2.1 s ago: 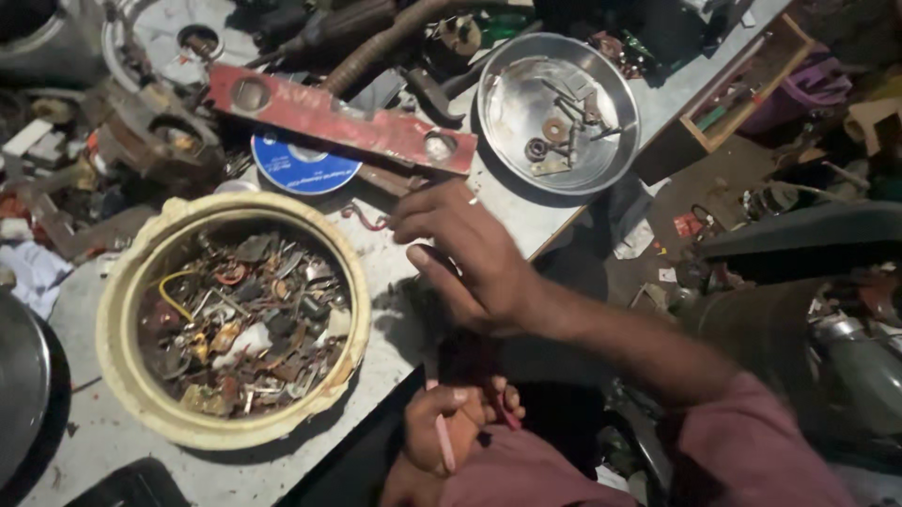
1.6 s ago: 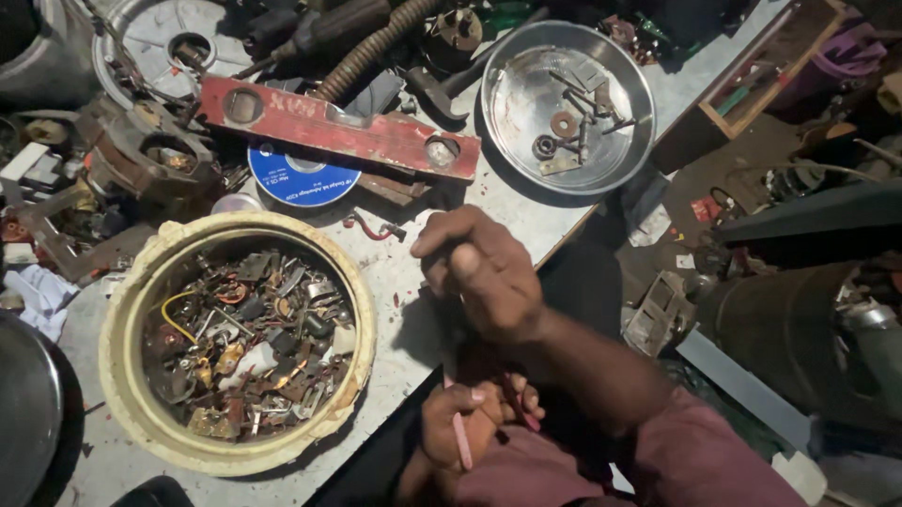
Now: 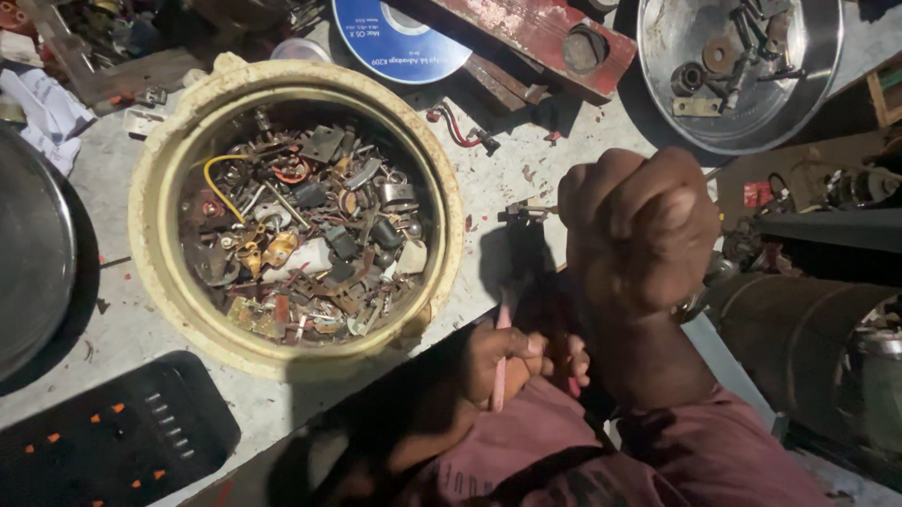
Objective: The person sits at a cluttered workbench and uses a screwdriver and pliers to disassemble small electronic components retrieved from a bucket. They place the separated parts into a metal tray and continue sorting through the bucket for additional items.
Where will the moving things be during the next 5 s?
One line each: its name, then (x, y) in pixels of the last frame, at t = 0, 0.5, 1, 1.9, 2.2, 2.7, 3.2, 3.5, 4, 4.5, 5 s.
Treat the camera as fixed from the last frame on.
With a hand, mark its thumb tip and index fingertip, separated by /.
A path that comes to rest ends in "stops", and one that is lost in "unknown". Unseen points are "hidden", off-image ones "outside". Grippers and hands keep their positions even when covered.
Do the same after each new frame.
green-handled screwdriver: (557, 210) (571, 191) (564, 172) (561, 181) (583, 222) (579, 234) (582, 232) (574, 230) (566, 229) (564, 228) (560, 220)
left hand: (530, 346)/(574, 346) (532, 351)/(575, 343) (525, 343)/(578, 325) (525, 356)/(570, 322) (531, 363)/(574, 330) (538, 365)/(573, 340) (539, 364)/(577, 368) (540, 364)/(583, 361) (533, 364)/(578, 368) (537, 363)/(573, 372) (535, 365)/(580, 366)
right hand: (701, 206)/(626, 232) (727, 169)/(655, 219) (606, 178)/(661, 222) (625, 169)/(703, 176) (646, 211)/(693, 237) (634, 221)/(687, 250) (630, 221)/(684, 254) (620, 218)/(676, 252) (611, 223)/(668, 250) (612, 217)/(668, 248) (598, 199)/(648, 230)

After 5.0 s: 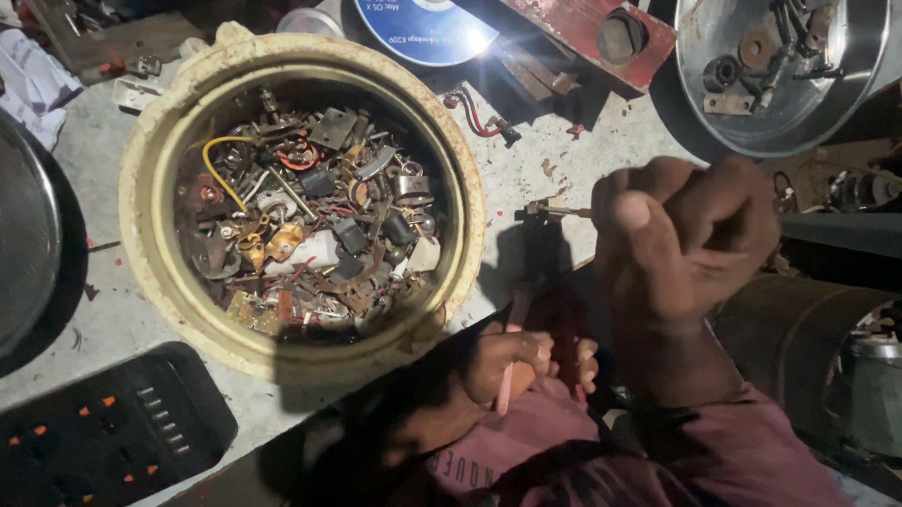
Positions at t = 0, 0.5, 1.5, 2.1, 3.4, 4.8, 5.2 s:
pink-handled pliers: (543, 307) (540, 286) (555, 244) (674, 402) (541, 390) (551, 421) (613, 484)
green-handled screwdriver: (591, 213) (590, 193) hidden hidden hidden (685, 360) (660, 333)
small square switch component: (536, 208) (548, 200) hidden (586, 265) hidden outside outside
left hand: (539, 355)/(584, 360) (539, 354)/(589, 334) (533, 353)/(579, 320) (550, 379)/(571, 350) (561, 339)/(573, 340) (555, 357)/(549, 351) (589, 411)/(590, 383)
right hand: (636, 193)/(684, 230) (640, 174)/(700, 223) (649, 199)/(731, 194) (585, 286)/(580, 244) (276, 326)/(183, 318) (696, 341)/(720, 319) (674, 329)/(734, 306)

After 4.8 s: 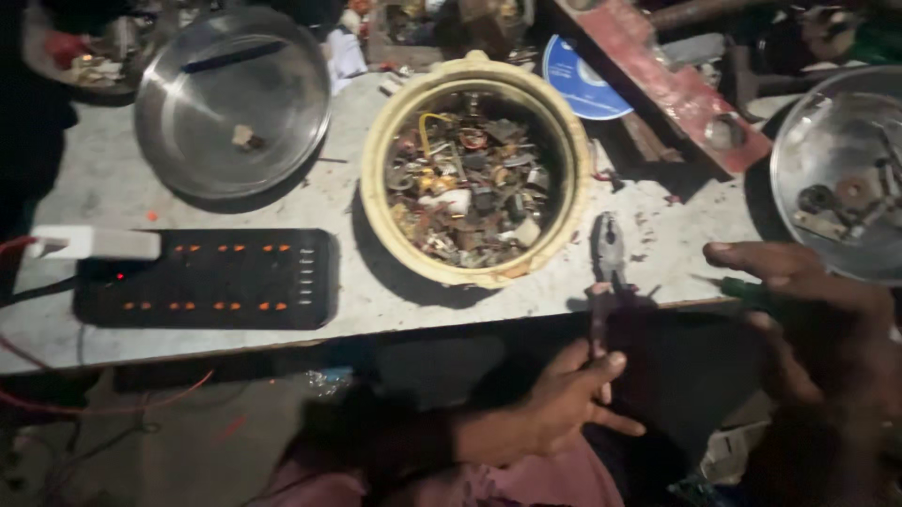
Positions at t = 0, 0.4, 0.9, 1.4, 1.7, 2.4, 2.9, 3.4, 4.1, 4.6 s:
pink-handled pliers: (613, 299) (649, 303) (635, 277) (619, 262) stops
green-handled screwdriver: (740, 289) (717, 275) (656, 244) (650, 236) stops
short red wires with black connector: (603, 169) (603, 169) (603, 169) hidden hidden hidden (314, 180) (305, 165) (287, 136) (287, 136)
bent yellow wire: (423, 124) (423, 124) (423, 124) (423, 124) (423, 124) (423, 124) (423, 124) (430, 119) (440, 111) (442, 110)
left hand: (616, 360)/(610, 362) (636, 404)/(643, 392) (630, 373)/(631, 357) (640, 383)/(641, 374) (623, 373)/(605, 387) (567, 372)/(565, 351) (314, 187)/(308, 186) (279, 126)/(262, 92) (408, 153)/(440, 120) (440, 145)/(443, 126)
right hand: (757, 318)/(781, 285) (738, 304)/(799, 297) (676, 289)/(686, 242) (653, 204)/(655, 197) (680, 228)/(686, 212) (596, 335)/(595, 317) (593, 358)/(601, 330) (619, 362)/(632, 339) (630, 358)/(647, 338) (635, 352)/(650, 334)

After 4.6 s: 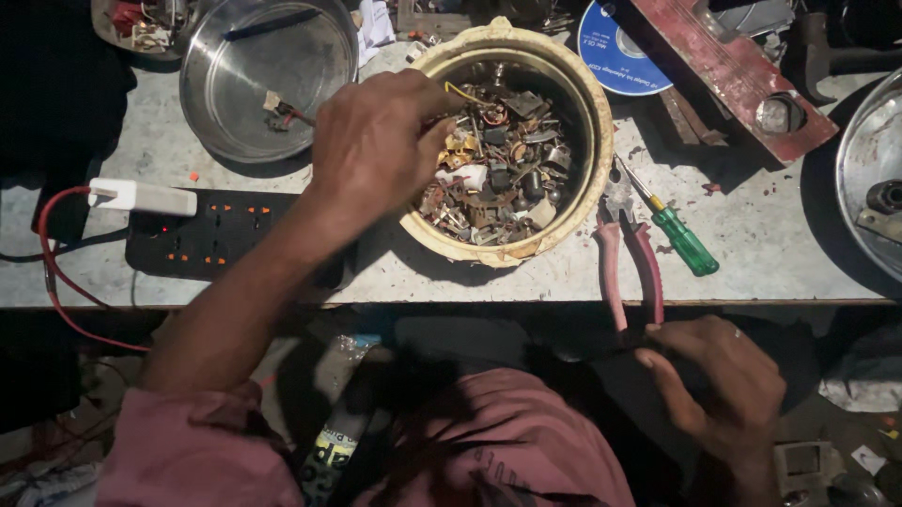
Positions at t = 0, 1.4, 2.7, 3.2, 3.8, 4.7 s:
bent yellow wire: (458, 92) hidden (251, 136) stops
left hand: (447, 127)/(451, 107) (220, 75)/(221, 57) (429, 153)/(427, 132) (415, 201)/(387, 187) (423, 190)/(400, 163) (444, 169)/(462, 162)
right hand: (645, 348)/(661, 330) (726, 293)/(737, 289) (734, 256)/(742, 255) stops

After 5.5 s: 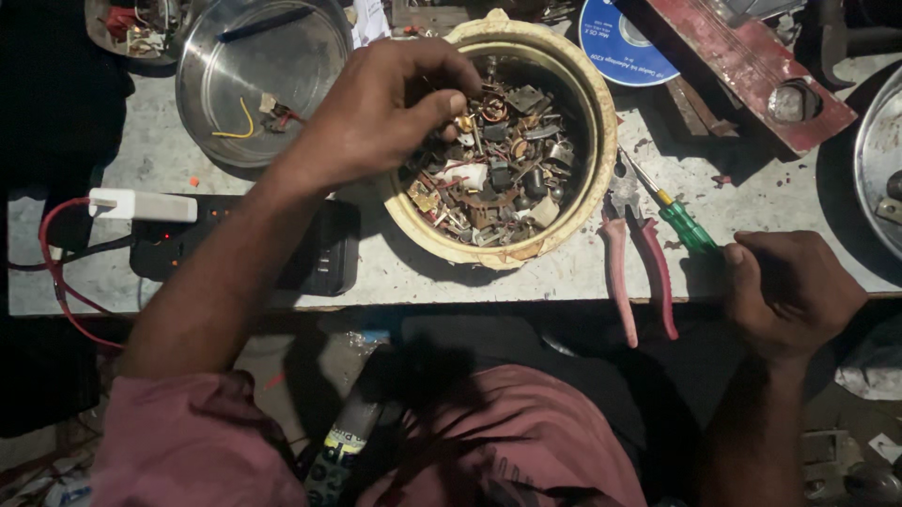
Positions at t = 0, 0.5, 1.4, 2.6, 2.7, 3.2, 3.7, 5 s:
small orange-brown circuit piece: hidden hidden hidden (464, 147) (464, 147) (483, 134) (502, 122) (474, 128)
thin red wire scrap: hidden hidden hidden hidden hidden hidden (649, 201) (634, 246)
left hand: (461, 103)/(470, 88) (465, 133)/(486, 136) (446, 148)/(472, 119) (391, 79)/(416, 79) (414, 82)/(438, 76) (510, 147)/(545, 124) (510, 127)/(526, 103) (485, 135)/(489, 108)
right hand: (736, 243)/(747, 243) (737, 238)/(746, 237) (601, 127)/(598, 106) (537, 140)/(523, 125) (539, 134)/(527, 117) (583, 121)/(572, 105) (667, 216)/(664, 184) (645, 253)/(648, 232)

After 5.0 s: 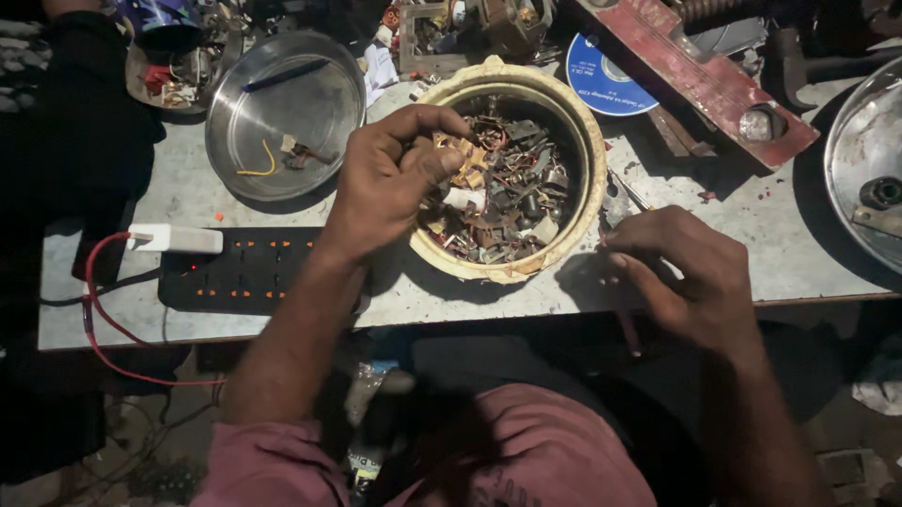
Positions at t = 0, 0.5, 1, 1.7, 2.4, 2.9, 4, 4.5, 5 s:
small orange-brown circuit piece: (454, 152) (557, 182) (698, 203) outside stops
thin red wire scrap: (606, 251) (580, 263) (819, 246) hidden hidden hidden hidden hidden hidden
left hand: (460, 157)/(463, 134) (549, 182)/(554, 156) (724, 205)/(721, 186) outside (456, 131)/(487, 74) (524, 149)/(525, 127) (656, 329)/(663, 308) unknown
right hand: (617, 257)/(617, 237) (581, 263)/(638, 190) (778, 232)/(798, 220) outside (878, 245)/outside (808, 233)/(835, 221) (784, 416)/(758, 376) outside outside

